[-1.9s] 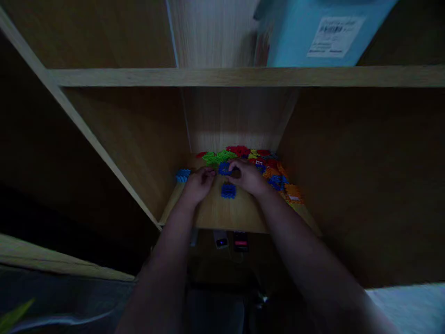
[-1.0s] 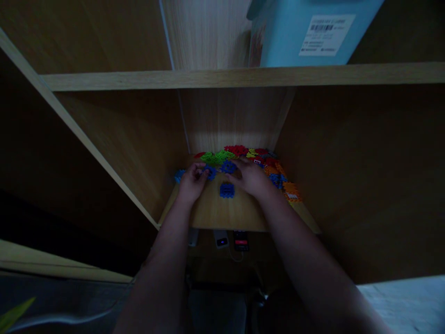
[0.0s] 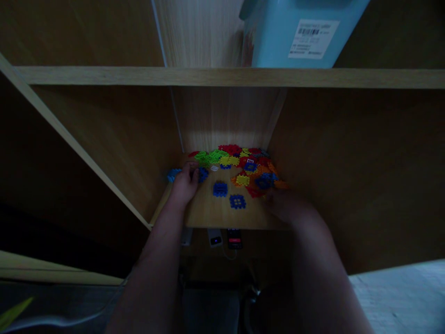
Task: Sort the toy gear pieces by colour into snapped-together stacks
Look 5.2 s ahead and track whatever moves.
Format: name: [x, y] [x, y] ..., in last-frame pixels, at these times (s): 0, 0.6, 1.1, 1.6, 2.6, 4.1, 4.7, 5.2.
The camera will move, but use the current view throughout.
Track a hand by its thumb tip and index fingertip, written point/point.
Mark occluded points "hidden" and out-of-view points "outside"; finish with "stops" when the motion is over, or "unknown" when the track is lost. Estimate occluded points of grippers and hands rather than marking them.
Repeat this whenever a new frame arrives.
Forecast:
blue gear piece: [238, 201] [237, 201] [231, 182] [222, 187] [220, 186] [220, 187] [220, 187] hidden
blue gear piece: [202, 174] [202, 179] [201, 178] [204, 186] hidden hidden hidden [201, 181]
left hand: [198, 171]/[199, 166] [200, 175]/[204, 174] [212, 182]/[211, 171] [220, 200]/[218, 177] [220, 197]/[219, 177] [214, 196]/[218, 178] [215, 196]/[219, 178] [199, 182]/[203, 182]
right hand: [268, 202]/[267, 201] [245, 208]/[237, 199] [235, 191]/[234, 181] [227, 194]/[225, 184] [224, 194]/[222, 183] [225, 198]/[225, 181] [225, 197]/[225, 182] [222, 199]/[225, 180]

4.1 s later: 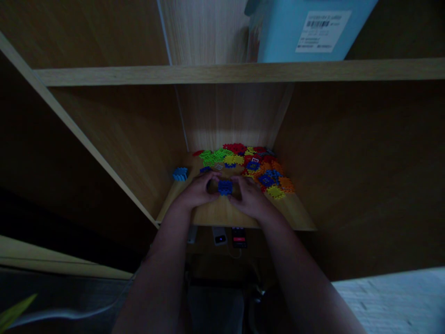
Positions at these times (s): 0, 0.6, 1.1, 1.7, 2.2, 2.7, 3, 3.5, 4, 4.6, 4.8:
blue gear piece: hidden hidden [205, 179] [206, 178] [206, 172] [205, 171] [210, 171] [220, 180] [225, 183] stops
left hand: [219, 195]/[223, 176] [220, 194]/[223, 176] [204, 181]/[208, 180] [210, 183]/[210, 174] [212, 176]/[211, 168] [209, 168]/[206, 158] [209, 169]/[204, 166] [220, 183]/[219, 172] [218, 181]/[216, 171] [222, 194]/[223, 177] [223, 194]/[223, 177]

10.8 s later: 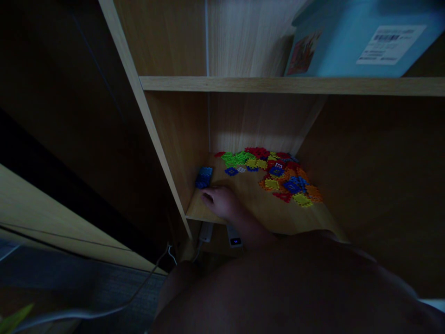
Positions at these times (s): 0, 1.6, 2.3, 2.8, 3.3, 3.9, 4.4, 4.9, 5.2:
blue gear piece: [231, 172] [231, 172] [231, 172] [231, 172] [231, 172] [231, 173] [242, 185] [244, 188] [246, 190]
blue gear piece: [294, 186] [294, 186] [294, 186] [294, 186] [294, 186] [296, 182] [295, 184] [296, 184] [271, 191]
right hand: [202, 197]/[200, 193] [204, 196]/[204, 198] [219, 190]/[219, 194] [301, 192]/[300, 189] [296, 192]/[292, 188] [295, 191]/[290, 190] [292, 191]/[295, 187] [292, 191]/[299, 183] [273, 199]/[277, 186]

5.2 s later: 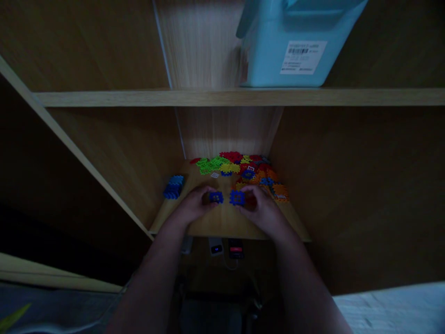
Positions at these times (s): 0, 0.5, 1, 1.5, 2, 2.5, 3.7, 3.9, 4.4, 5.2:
blue gear piece: [216, 198] [221, 206] stops
blue gear piece: [237, 198] [228, 203] [221, 205] [222, 205] [222, 206] [221, 205] [221, 203] [221, 203] [221, 203] hidden
blue gear piece: [248, 173] [248, 173] [248, 173] [248, 173] [248, 173] [248, 173] [251, 179] [251, 179] [241, 180] [226, 202]
left hand: [216, 204]/[217, 194] [219, 217]/[221, 198] [214, 213]/[218, 200] stops
right hand: [240, 205]/[242, 192] [230, 211]/[231, 197] [223, 213]/[224, 200] [225, 213]/[224, 199] [226, 214]/[224, 200] [230, 210]/[231, 201] [245, 191]/[248, 186] [247, 191]/[247, 185] [247, 188]/[239, 182] [232, 207]/[226, 198]

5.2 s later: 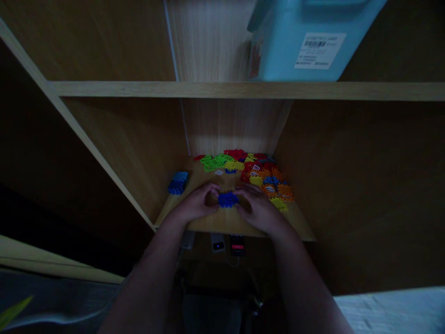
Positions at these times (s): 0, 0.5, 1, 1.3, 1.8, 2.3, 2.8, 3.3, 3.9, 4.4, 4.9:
left hand: [219, 208]/[222, 192] [218, 207]/[222, 192] [220, 207]/[222, 191] [220, 207]/[222, 192] [221, 206]/[223, 191] [219, 205]/[223, 193] [219, 205]/[223, 193] [220, 204]/[223, 193] [221, 205]/[223, 193] [221, 205]/[223, 193] [213, 194]/[218, 188]
right hand: [237, 204]/[231, 194] [234, 205]/[231, 197] [232, 205]/[231, 198] [232, 206]/[230, 198] [232, 206]/[231, 195] [233, 205]/[233, 194] [233, 205]/[232, 195] [232, 204]/[232, 194] [233, 205]/[231, 194] [233, 205]/[232, 194] [238, 194]/[238, 189]

